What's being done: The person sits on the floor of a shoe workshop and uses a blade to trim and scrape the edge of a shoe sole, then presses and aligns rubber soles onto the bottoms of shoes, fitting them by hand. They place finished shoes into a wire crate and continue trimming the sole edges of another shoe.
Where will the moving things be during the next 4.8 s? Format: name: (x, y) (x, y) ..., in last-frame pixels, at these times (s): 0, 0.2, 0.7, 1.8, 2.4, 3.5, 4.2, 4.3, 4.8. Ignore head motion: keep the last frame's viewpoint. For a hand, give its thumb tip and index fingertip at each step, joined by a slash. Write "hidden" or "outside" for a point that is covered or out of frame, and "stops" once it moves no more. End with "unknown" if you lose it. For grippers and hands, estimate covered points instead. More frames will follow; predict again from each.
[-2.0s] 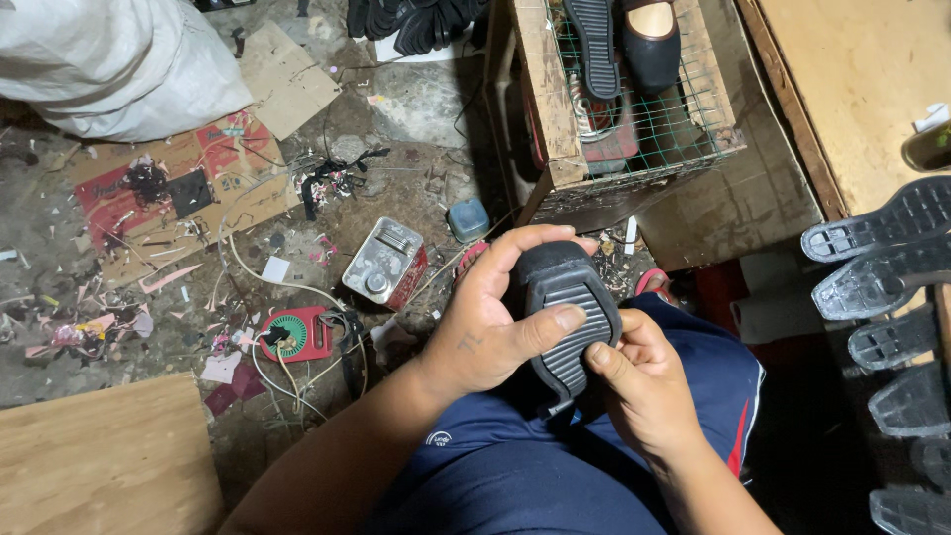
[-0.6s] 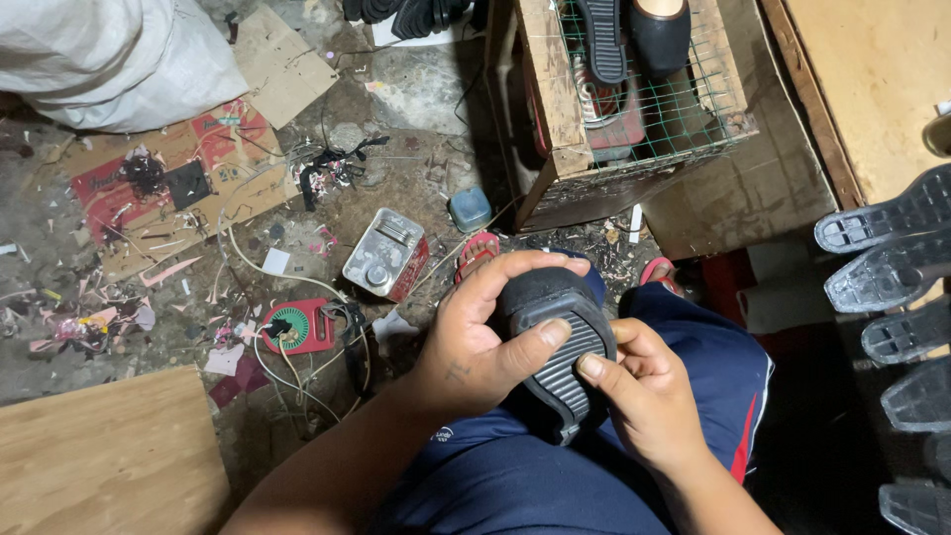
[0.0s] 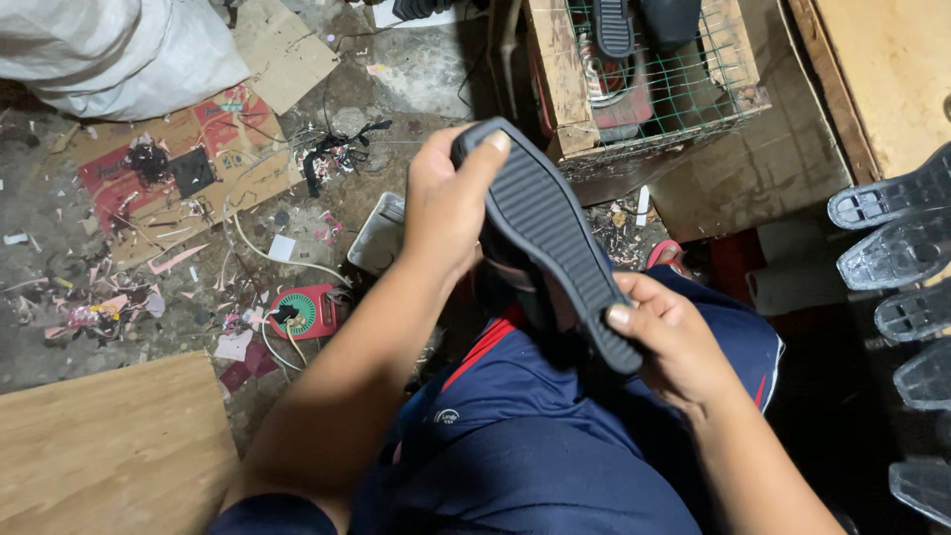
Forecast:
black shoe with brown strap and ribbed rubber sole: (538, 245) (524, 226) (510, 232) (480, 260) (581, 290) (718, 405) (689, 367) (676, 359) (650, 364)
left hand: (497, 143)/(497, 133) (481, 130)/(487, 141) (458, 139)/(464, 145) (447, 220)/(444, 189) (492, 273)/(494, 241) (655, 429)/(669, 370) (768, 280)/(767, 308) (739, 272)/(743, 298) (711, 284)/(722, 306)
right hand: (613, 313)/(590, 287) (618, 295)/(590, 271) (595, 305)/(575, 282) (555, 360)/(549, 334) (681, 374)/(685, 341) (783, 450)/(798, 429) (752, 404)/(767, 367) (729, 404)/(747, 355) (698, 390)/(721, 364)

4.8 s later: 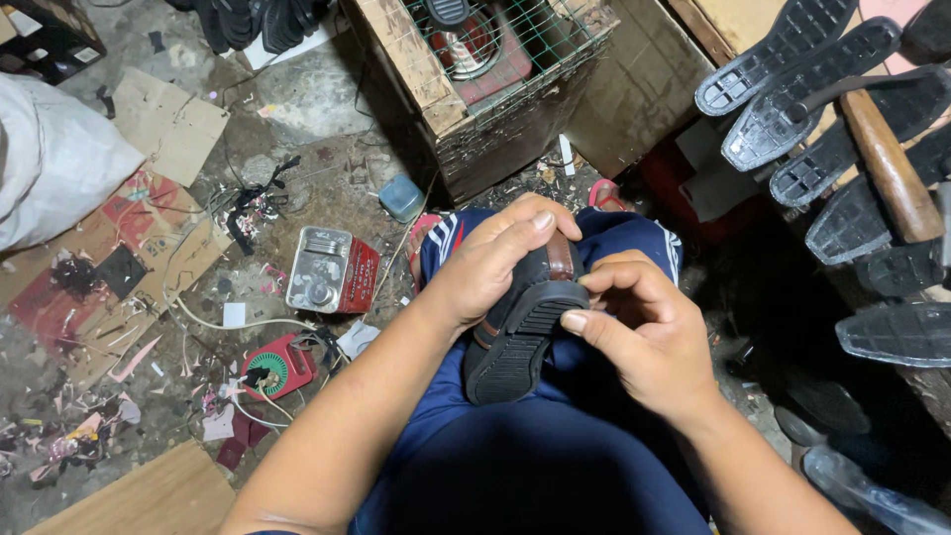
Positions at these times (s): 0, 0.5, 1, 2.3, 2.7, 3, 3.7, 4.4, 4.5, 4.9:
black shoe with brown strap and ribbed rubber sole: (520, 315) (522, 315) (532, 301) (528, 292) (524, 292) (520, 295) (520, 301) (522, 304) stops
left hand: (544, 218)/(569, 236) (542, 227)/(566, 247) (567, 334)/(565, 242) (522, 319)/(525, 266) (517, 317)/(522, 269) (512, 316)/(512, 276) (459, 291)/(470, 265) (465, 304)/(468, 273) (475, 315)/(467, 276) (476, 323)/(463, 283)
right hand: (575, 325)/(587, 292) (575, 319)/(585, 290) (572, 323)/(585, 294) (535, 321)/(550, 290) (527, 322)/(546, 295) (518, 328)/(541, 294) (545, 328)/(556, 299) (537, 314)/(556, 293) (532, 318)/(537, 294) (507, 319)/(512, 306)

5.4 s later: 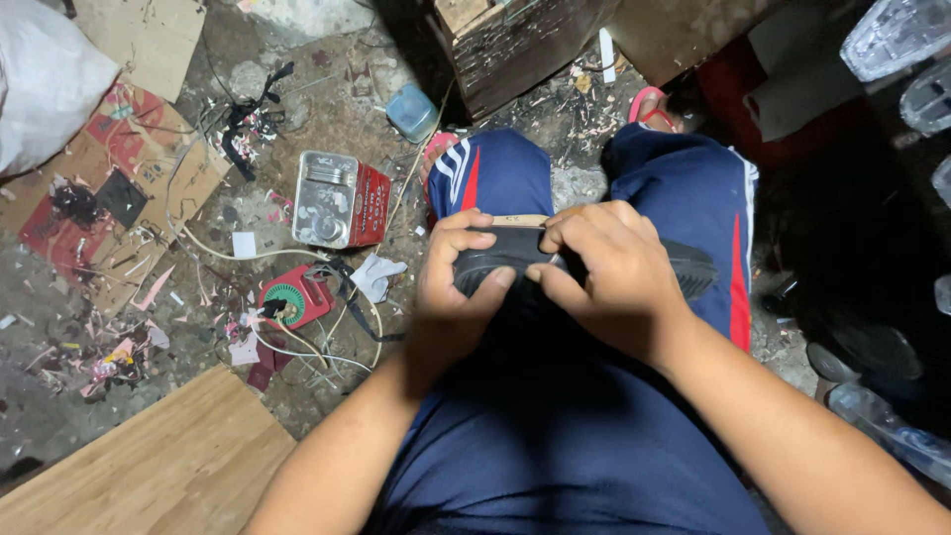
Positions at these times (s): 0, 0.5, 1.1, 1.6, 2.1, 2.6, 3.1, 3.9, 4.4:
black shoe with brown strap and ribbed rubber sole: (553, 263) (599, 260) (621, 253) (626, 255) (636, 260) (624, 201) (597, 279) (593, 279) (605, 284)
left hand: (506, 276)/(483, 237) (533, 268)/(536, 237) (626, 269)/(597, 204) (626, 269)/(599, 223) (614, 279)/(612, 224) (617, 236)/(600, 165) (568, 297)/(576, 246) (605, 281)/(606, 270) (612, 294)/(627, 261)
right hand: (541, 274)/(553, 244) (658, 281)/(678, 230) (663, 260)/(685, 249) (657, 263)/(681, 247) (650, 275)/(688, 240) (643, 330)/(710, 235) (622, 302)/(635, 262) (624, 282)/(637, 273) (648, 314)/(677, 274)

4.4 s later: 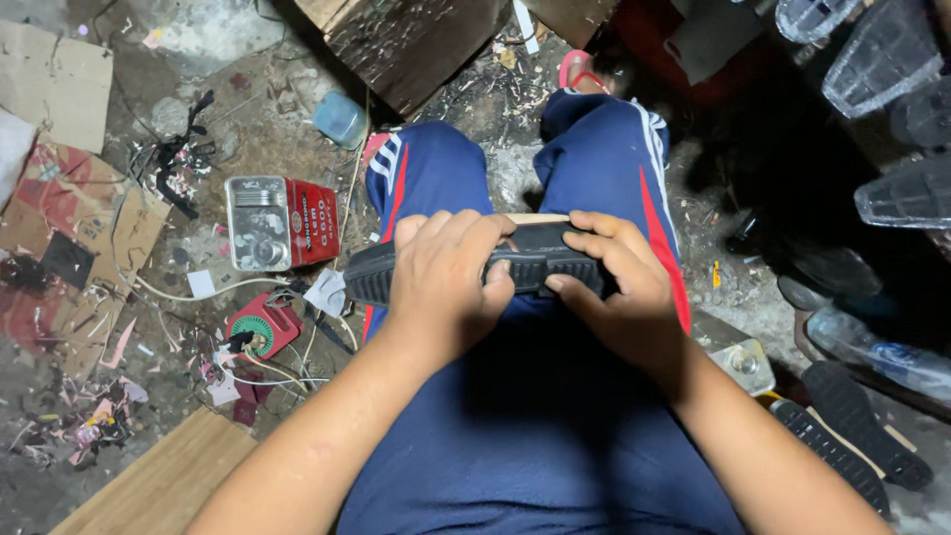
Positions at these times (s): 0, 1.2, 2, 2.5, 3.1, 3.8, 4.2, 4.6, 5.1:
black shoe with brown strap and ribbed rubber sole: (498, 260) (512, 265) (477, 260) (466, 263) (471, 270) (442, 280) (443, 281) (476, 205) (498, 259)
left hand: (504, 269)/(508, 232) (518, 284)/(524, 242) (456, 276)/(450, 244) (458, 269)/(442, 256) (450, 284)/(435, 236) (425, 284)/(404, 274) (422, 289)/(399, 266) (500, 284)/(401, 161) (514, 308)/(475, 179)
right hand: (552, 282)/(570, 236) (557, 287)/(562, 226) (511, 280)/(507, 238) (485, 267)/(497, 251) (496, 271)/(507, 242) (461, 283)/(471, 261) (454, 291)/(441, 252) (523, 194)/(505, 161) (546, 247)/(549, 201)

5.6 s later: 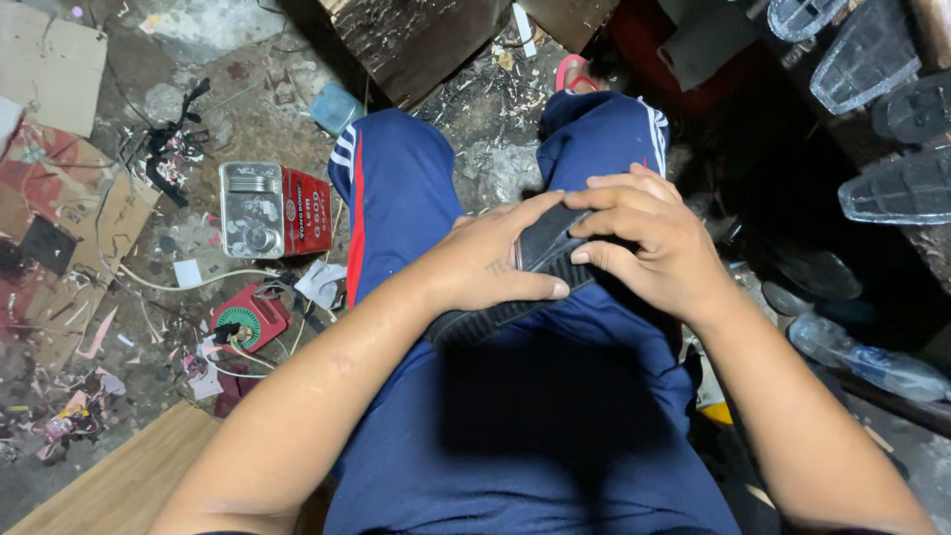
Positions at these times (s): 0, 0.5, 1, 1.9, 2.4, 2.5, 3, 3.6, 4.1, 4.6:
black shoe with brown strap and ribbed rubber sole: (538, 265) (551, 255) (566, 247) (591, 231) (601, 219) (583, 184) (420, 259) (402, 267) (414, 266) (438, 258)
left hand: (559, 294)/(560, 190) (575, 285)/(575, 193) (584, 271)/(584, 201) (612, 257)/(600, 208) (606, 249)/(592, 179) (582, 218)/(554, 142) (381, 276)/(360, 231) (397, 277)/(377, 263) (391, 279)/(365, 264) (415, 280)/(401, 250)
right hand: (579, 259)/(581, 233) (577, 257)/(593, 230) (602, 236)/(611, 217) (631, 235)/(636, 209) (634, 240)/(675, 151) (618, 257)/(671, 127) (496, 297)/(466, 217) (434, 277)/(440, 257) (452, 288)/(452, 239) (459, 271)/(478, 230)

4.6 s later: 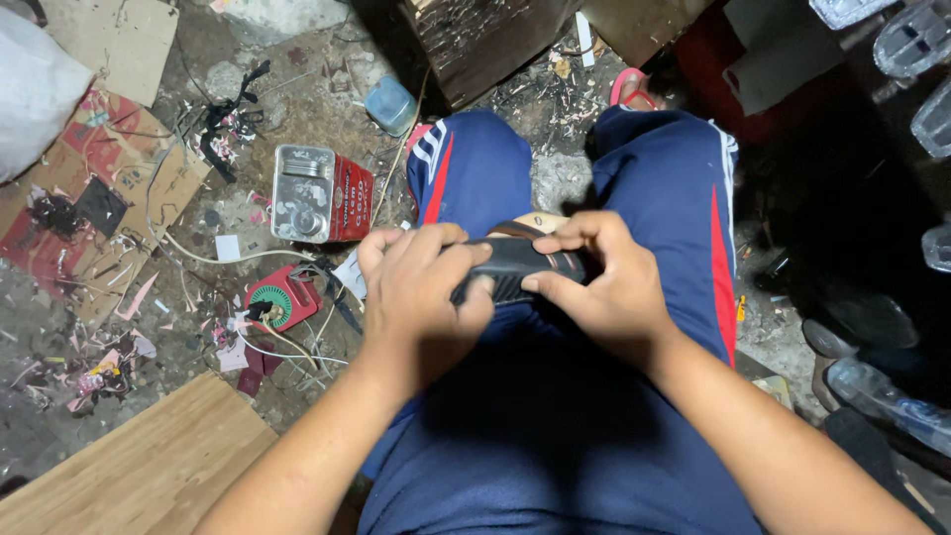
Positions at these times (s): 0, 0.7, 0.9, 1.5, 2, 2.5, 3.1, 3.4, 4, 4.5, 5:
black shoe with brown strap and ribbed rubber sole: (516, 265) (505, 264) (509, 272) (531, 274) (548, 278) (570, 300) (599, 310) (639, 324) (717, 347) (718, 277) (659, 201)
left hand: (493, 284)/(483, 253) (467, 292)/(446, 229) (470, 296)/(459, 243) (515, 304)/(494, 257) (535, 322)/(527, 246) (559, 346)/(544, 282) (603, 355)/(592, 295) (623, 378)/(625, 314) (702, 424)/(697, 316) (647, 316)/(713, 218) (637, 249)/(680, 163)
right hand: (531, 279)/(556, 241) (556, 277)/(573, 226) (554, 294)/(561, 249) (549, 303)/(579, 257) (562, 319)/(583, 281) (588, 331)/(622, 314) (610, 357)/(644, 337) (658, 377)/(709, 319) (732, 426)/(749, 351) (854, 322)/(886, 261) (747, 237)/(767, 204)

